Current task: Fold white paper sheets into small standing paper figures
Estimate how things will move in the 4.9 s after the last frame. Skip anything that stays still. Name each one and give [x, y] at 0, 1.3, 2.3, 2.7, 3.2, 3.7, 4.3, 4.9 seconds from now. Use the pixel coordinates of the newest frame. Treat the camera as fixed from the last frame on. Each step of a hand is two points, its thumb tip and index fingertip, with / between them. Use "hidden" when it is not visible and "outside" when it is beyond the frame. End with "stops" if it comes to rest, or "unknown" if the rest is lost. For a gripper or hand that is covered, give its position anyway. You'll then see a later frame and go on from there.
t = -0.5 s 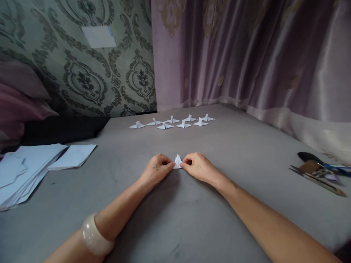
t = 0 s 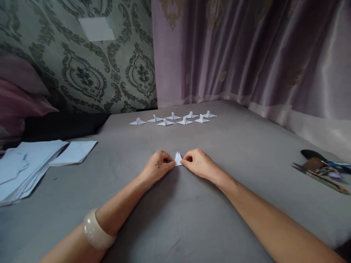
folded white paper figure: [178, 159] [178, 160] [181, 166] [180, 165] [178, 162] [181, 164] stops
left hand: [174, 162]/[173, 166] [176, 163]/[176, 163] [176, 167]/[179, 166] [177, 163]/[181, 166] [177, 161]/[178, 163] [175, 166]/[179, 159] [181, 162]/[180, 160] [180, 160]/[180, 163]

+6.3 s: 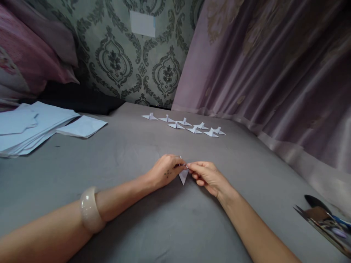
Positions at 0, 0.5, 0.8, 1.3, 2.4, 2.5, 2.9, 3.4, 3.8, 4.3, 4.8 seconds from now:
folded white paper figure: [184, 174] [183, 174] [184, 174] [184, 174] [181, 170] [182, 168] [180, 164] [183, 162] [182, 165] [183, 167] [183, 168]
left hand: [187, 166]/[187, 171] [186, 166]/[186, 171] [186, 167]/[187, 171] [187, 166]/[186, 172] [184, 163]/[186, 168] [184, 161]/[185, 165] [179, 167]/[175, 160] [178, 164]/[178, 167] [174, 161]/[176, 163] [177, 170]/[182, 161] [180, 167]/[184, 163]
right hand: [187, 165]/[189, 169] [188, 166]/[189, 169] [188, 167]/[190, 169] [189, 166]/[191, 169] [193, 168]/[197, 171] [193, 168]/[197, 171] [193, 168]/[195, 171] [193, 168]/[190, 169] [193, 170]/[189, 166] [190, 168]/[185, 168] [190, 170]/[188, 168]

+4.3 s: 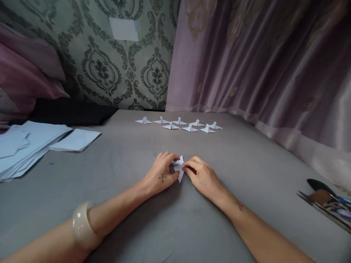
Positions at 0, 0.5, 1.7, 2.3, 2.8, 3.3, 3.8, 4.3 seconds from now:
folded white paper figure: [180, 167] [180, 168] [181, 170] [181, 170] [182, 171] [182, 171] [167, 155] [162, 154]
left hand: [174, 171]/[179, 162] [177, 168]/[181, 164] [182, 167]/[184, 169] [182, 166]/[184, 169] [182, 167]/[185, 169] [182, 167]/[186, 171] [164, 152]/[166, 151] [160, 156]/[157, 154]
right hand: [187, 168]/[182, 168] [187, 170]/[185, 168] [184, 163]/[188, 170] [184, 166]/[185, 169] [187, 169]/[189, 171] [187, 169]/[192, 172] [192, 164]/[191, 167] [191, 167]/[189, 169]

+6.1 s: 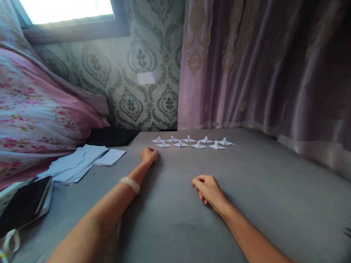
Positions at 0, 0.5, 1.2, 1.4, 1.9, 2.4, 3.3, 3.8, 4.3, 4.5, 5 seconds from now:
small white paper sheet: [111, 156] [111, 156] [111, 156] [111, 156] [111, 156] [111, 156] [117, 154] [109, 140] [188, 175] [187, 179] [182, 182]
right hand: [194, 182]/[192, 186] [194, 182]/[192, 185] [185, 198]/[186, 188] [187, 199]/[187, 189] [184, 179]/[189, 184] [185, 178]/[190, 188] [186, 179]/[188, 185] [186, 180]/[187, 185] [196, 163]/[189, 175] [190, 176]/[189, 180] [187, 178]/[184, 182]

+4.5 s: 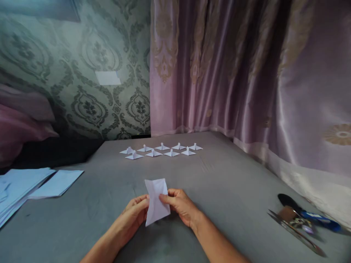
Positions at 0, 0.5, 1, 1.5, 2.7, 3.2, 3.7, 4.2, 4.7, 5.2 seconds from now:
small white paper sheet: [157, 201] [152, 204] [149, 208] [148, 202] [157, 194] [152, 198] stops
left hand: [155, 198]/[158, 199] [150, 199]/[152, 192] [151, 201]/[151, 198] [141, 189]/[139, 205] [149, 212]/[155, 203] [141, 209]/[150, 208] [140, 200]/[138, 206] [139, 200]/[136, 201] [145, 219]/[153, 207] [142, 211]/[140, 221]
right hand: [159, 198]/[159, 200] [157, 198]/[155, 201] [147, 195]/[149, 195] [154, 192]/[159, 203] [163, 199]/[162, 200] [167, 212]/[160, 200] [163, 195]/[166, 202] [164, 195]/[168, 199] [154, 212]/[145, 206] [166, 206]/[163, 209]

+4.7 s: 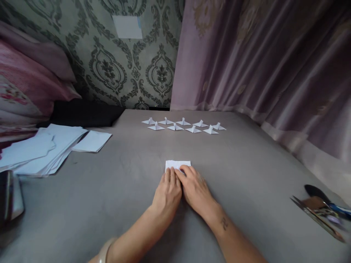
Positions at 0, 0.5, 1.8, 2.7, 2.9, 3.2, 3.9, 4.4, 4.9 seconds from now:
small white paper sheet: [178, 167] [179, 167] [171, 172] [172, 182] [172, 183] [171, 184] [171, 185] [172, 181] [176, 178]
left hand: [174, 182]/[179, 174] [172, 175]/[170, 183] [172, 157]/[172, 160] [182, 166]/[179, 171] [182, 166]/[179, 171] [182, 166]/[179, 171] [183, 168]/[178, 173] [181, 164]/[177, 170] [184, 169]/[183, 171]
right hand: [183, 178]/[174, 172] [193, 175]/[189, 177] [173, 175]/[178, 171] [184, 171]/[182, 175] [186, 172]/[183, 176] [186, 171]/[183, 174] [191, 167]/[188, 168] [182, 175]/[180, 177] [185, 170]/[184, 174]

